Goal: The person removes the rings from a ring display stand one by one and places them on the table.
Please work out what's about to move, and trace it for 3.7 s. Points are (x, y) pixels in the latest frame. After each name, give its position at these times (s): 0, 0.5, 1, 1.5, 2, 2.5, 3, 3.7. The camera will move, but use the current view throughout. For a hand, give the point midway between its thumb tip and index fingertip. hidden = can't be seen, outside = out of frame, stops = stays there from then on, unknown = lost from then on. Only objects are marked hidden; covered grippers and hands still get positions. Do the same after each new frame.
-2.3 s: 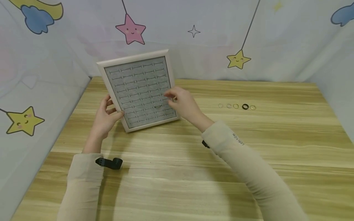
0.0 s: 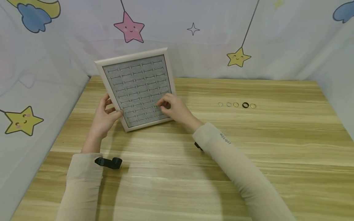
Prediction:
thin dark metal ring: (157, 106) (157, 104) (176, 93) (207, 90) (237, 94) (257, 100) (261, 105) (261, 106)
right hand: (157, 107) (158, 105) (174, 92) (203, 88) (234, 90) (252, 98) (257, 102) (258, 104)

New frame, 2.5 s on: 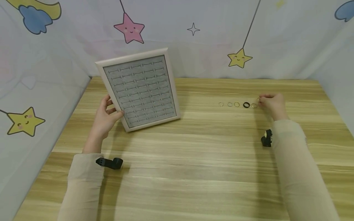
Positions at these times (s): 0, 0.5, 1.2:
thin dark metal ring: (258, 100) (262, 105) (262, 106)
right hand: (253, 98) (258, 102) (259, 103)

